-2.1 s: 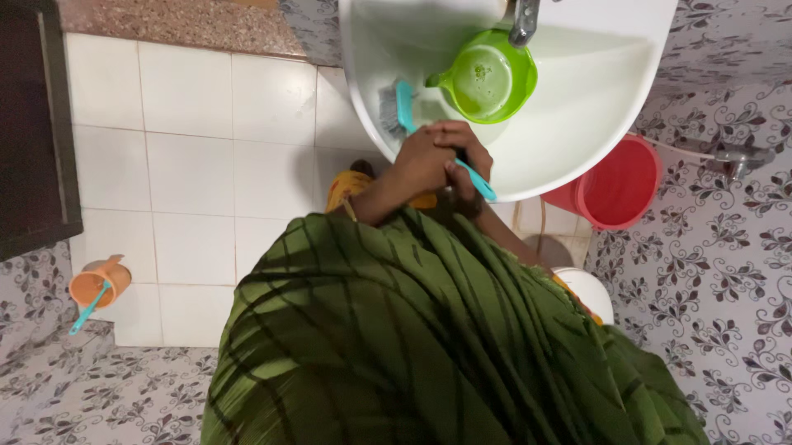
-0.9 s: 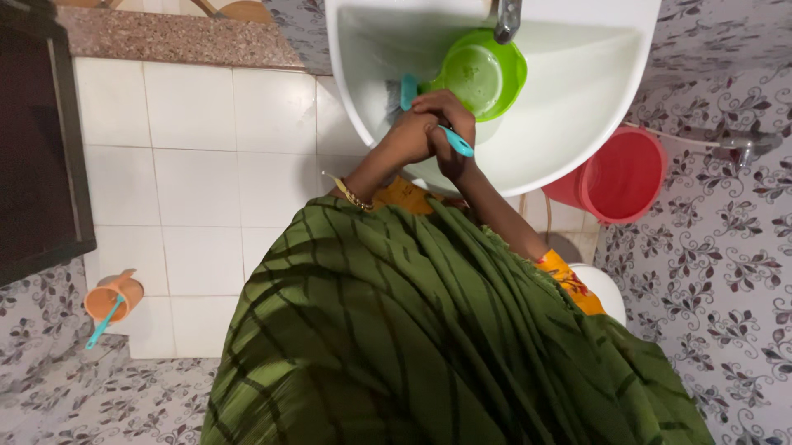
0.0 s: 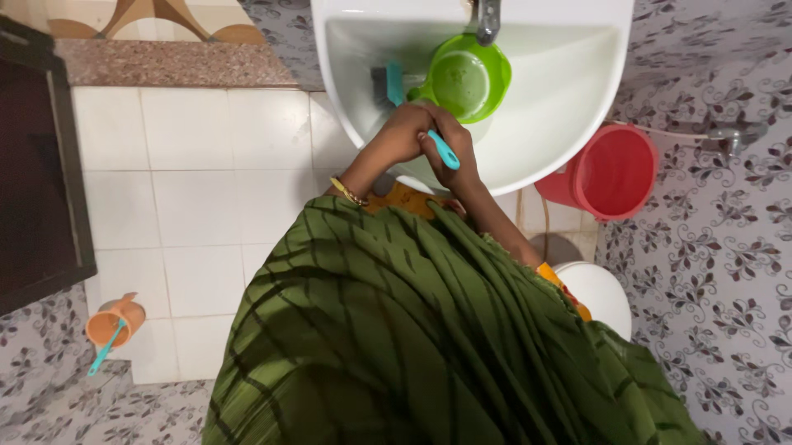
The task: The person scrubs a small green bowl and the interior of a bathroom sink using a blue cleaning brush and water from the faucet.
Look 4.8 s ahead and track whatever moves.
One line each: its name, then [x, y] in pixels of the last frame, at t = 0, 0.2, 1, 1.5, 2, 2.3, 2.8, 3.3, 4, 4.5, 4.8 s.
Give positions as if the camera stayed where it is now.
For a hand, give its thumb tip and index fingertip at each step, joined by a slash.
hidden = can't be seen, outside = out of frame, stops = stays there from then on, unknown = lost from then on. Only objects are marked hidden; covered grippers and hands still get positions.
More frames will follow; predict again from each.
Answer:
turquoise cleaning brush with grey bristles: [416, 119] [413, 126] [494, 134] [471, 117] [480, 121] [468, 106] [447, 17] [432, 20] [441, 52] [430, 8] [451, 59]
left hand: [430, 138]/[424, 135] [432, 146]/[428, 143] [503, 163]/[501, 158] [476, 139]/[480, 133] [482, 147]/[486, 133] [490, 143]/[502, 107] [455, 83]/[465, 39] [452, 76]/[449, 64] [465, 100]/[456, 90] [436, 71]/[429, 58] [460, 118]/[460, 98]
right hand: [423, 138]/[425, 105] [426, 145]/[423, 115] [482, 160]/[513, 121] [463, 144]/[486, 113] [463, 147]/[489, 113] [446, 146]/[481, 91] [420, 59]/outside [427, 59]/[416, 14] [448, 91]/[435, 58] [437, 54]/[427, 14] [458, 102]/[451, 61]

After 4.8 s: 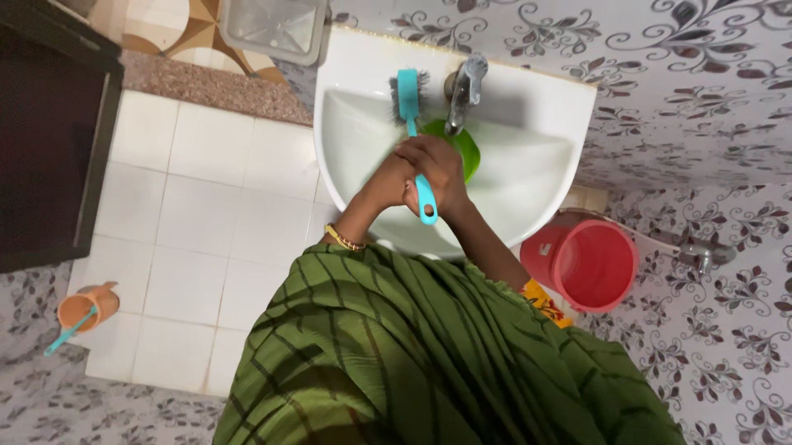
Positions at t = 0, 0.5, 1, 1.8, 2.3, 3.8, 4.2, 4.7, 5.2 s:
turquoise cleaning brush with grey bristles: [416, 145] [419, 133] [419, 106] [422, 129] [424, 108] [428, 134] [427, 104] [426, 117] [426, 137]
left hand: [426, 192]/[429, 175] [430, 177]/[421, 170] [432, 152]/[433, 134] [434, 172]/[439, 157] [437, 149]/[435, 136] [440, 176]/[445, 161] [439, 146]/[436, 136] [439, 163]/[439, 152] [439, 180]/[441, 169]
right hand: [405, 181]/[402, 149] [413, 168]/[406, 137] [411, 137]/[405, 105] [414, 162]/[412, 126] [422, 135]/[417, 99] [421, 161]/[419, 126] [424, 132]/[420, 95] [424, 142]/[419, 107] [418, 166]/[419, 129]

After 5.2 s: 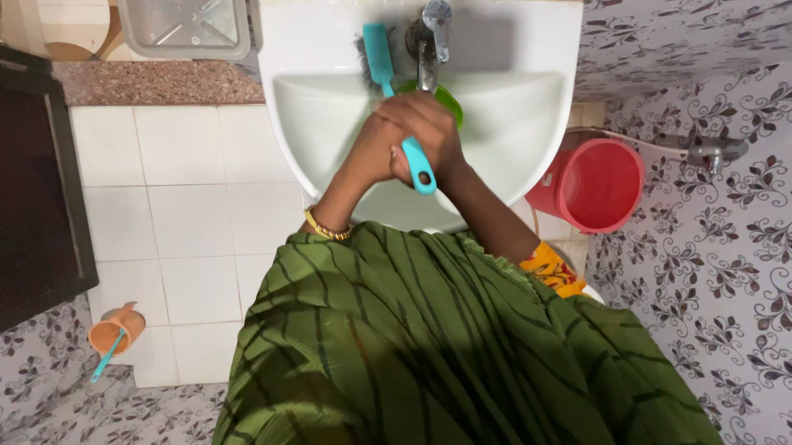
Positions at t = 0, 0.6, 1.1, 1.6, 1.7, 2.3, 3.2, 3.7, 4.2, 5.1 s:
turquoise cleaning brush with grey bristles: [396, 109] [397, 116] [393, 91] [387, 68] [389, 79] [388, 73] [396, 114] [388, 90] [384, 66] [394, 117]
left hand: [421, 150]/[421, 136] [423, 150]/[424, 137] [426, 131]/[424, 113] [416, 110]/[410, 96] [418, 120]/[417, 104] [418, 119]/[412, 104] [420, 152]/[422, 136] [419, 128]/[418, 113] [415, 113]/[411, 99] [416, 158]/[416, 139]
right hand: [393, 149]/[384, 107] [395, 157]/[386, 118] [395, 133]/[385, 93] [389, 103]/[375, 66] [393, 117]/[378, 80] [393, 110]/[377, 73] [391, 154]/[382, 116] [386, 128]/[377, 91] [392, 104]/[374, 66] [390, 161]/[382, 122]

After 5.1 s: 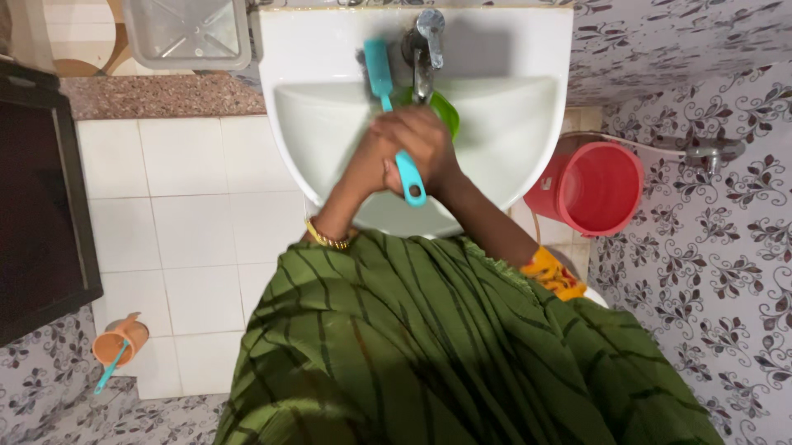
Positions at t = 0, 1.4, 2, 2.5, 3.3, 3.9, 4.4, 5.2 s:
turquoise cleaning brush with grey bristles: [391, 122] [392, 128] [390, 123] [385, 94] [391, 131] [382, 119] [362, 80] [351, 116]
left hand: [414, 162]/[413, 144] [413, 169]/[417, 152] [414, 161]/[414, 145] [414, 136]/[411, 123] [420, 163]/[418, 150] [416, 153]/[412, 139] [394, 120]/[392, 103] [387, 151]/[389, 136]
right hand: [387, 164]/[379, 126] [385, 171]/[376, 131] [385, 165]/[375, 126] [388, 133]/[374, 97] [385, 174]/[376, 137] [378, 156]/[365, 123] [353, 119]/[343, 81] [338, 153]/[330, 120]

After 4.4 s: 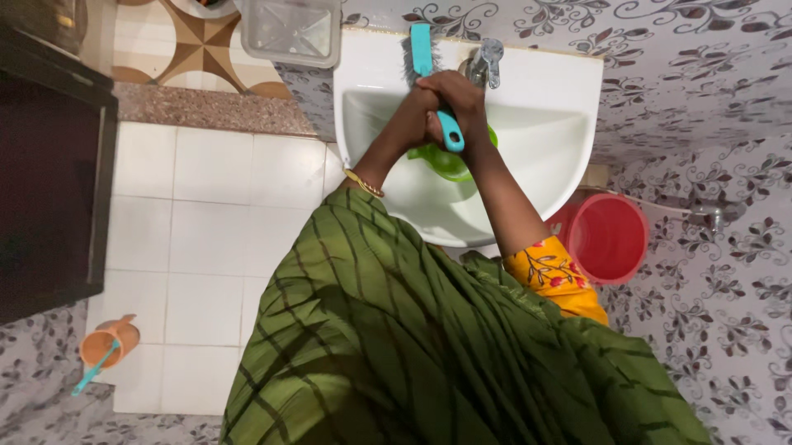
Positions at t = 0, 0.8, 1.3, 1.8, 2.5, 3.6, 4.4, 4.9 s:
turquoise cleaning brush with grey bristles: [432, 89] [418, 118] [410, 103] [409, 136] [403, 129] stops
left hand: [448, 131]/[447, 117] [440, 156]/[442, 144] [437, 142]/[442, 123] [431, 175]/[432, 164] [433, 167]/[436, 149] [428, 178]/[429, 165] [427, 176]/[432, 160] [423, 174]/[425, 159]
right hand: [427, 115]/[424, 83] [409, 143]/[407, 113] [397, 125]/[401, 95] [395, 161]/[396, 132] [388, 153]/[388, 126] [392, 165]/[391, 136] [393, 169]/[388, 142] [393, 159]/[389, 130]

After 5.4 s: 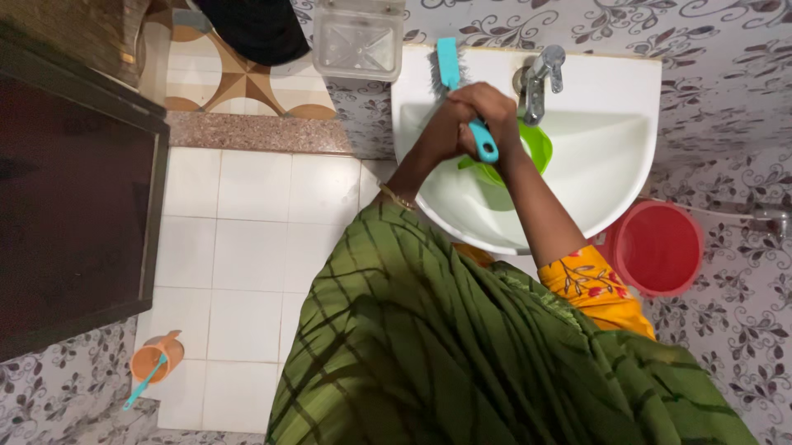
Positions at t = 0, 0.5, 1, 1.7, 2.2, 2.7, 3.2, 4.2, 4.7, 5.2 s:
turquoise cleaning brush with grey bristles: [462, 101] [465, 115] [466, 145] [465, 144] [464, 138] [459, 97] [456, 117] [460, 135] [442, 110] [438, 114]
left hand: [485, 138]/[485, 126] [483, 152]/[487, 138] [486, 183]/[489, 170] [486, 183]/[486, 168] [485, 177]/[486, 163] [480, 138]/[482, 123] [482, 156]/[484, 139] [489, 172]/[489, 156] [463, 154]/[462, 141] [461, 161]/[460, 145]
right hand: [459, 126]/[454, 97] [462, 141]/[457, 111] [464, 170]/[460, 143] [463, 169]/[457, 143] [462, 161]/[455, 134] [454, 123]/[451, 95] [454, 140]/[447, 113] [458, 157]/[453, 130] [432, 131]/[434, 101] [429, 135]/[430, 105]

